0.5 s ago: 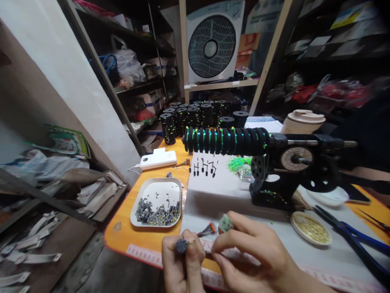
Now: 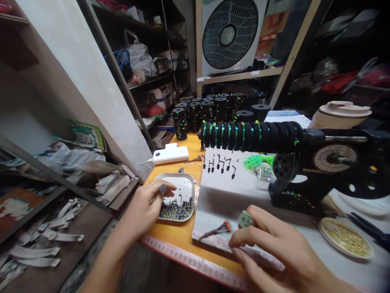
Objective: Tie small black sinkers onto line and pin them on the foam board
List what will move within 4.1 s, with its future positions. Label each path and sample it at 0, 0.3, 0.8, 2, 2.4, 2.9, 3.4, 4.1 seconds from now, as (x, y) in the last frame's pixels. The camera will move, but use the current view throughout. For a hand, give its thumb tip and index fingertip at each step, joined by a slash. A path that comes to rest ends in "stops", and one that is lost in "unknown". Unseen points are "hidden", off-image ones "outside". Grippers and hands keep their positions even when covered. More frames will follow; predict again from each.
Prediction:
bunch of dark gray tackle beads: (163, 189) (168, 190) (176, 191) (205, 225) (197, 235) (190, 238) (183, 242) (218, 231)
bunch of pale green tackle beads: (245, 219) (245, 217) (253, 211) (245, 214) (240, 210) (260, 165) (229, 239) (243, 211)
left hand: (163, 191)/(175, 193) (181, 196)/(178, 199) (188, 195)/(190, 196) (239, 237)/(217, 221) (223, 243)/(225, 250) unknown
right hand: (244, 243)/(235, 252) (245, 242)/(234, 250) (243, 232)/(236, 240) (245, 244)/(254, 258) (242, 244)/(237, 252) (249, 190)/(241, 191) (231, 267)/(227, 273) (236, 234)/(231, 238)

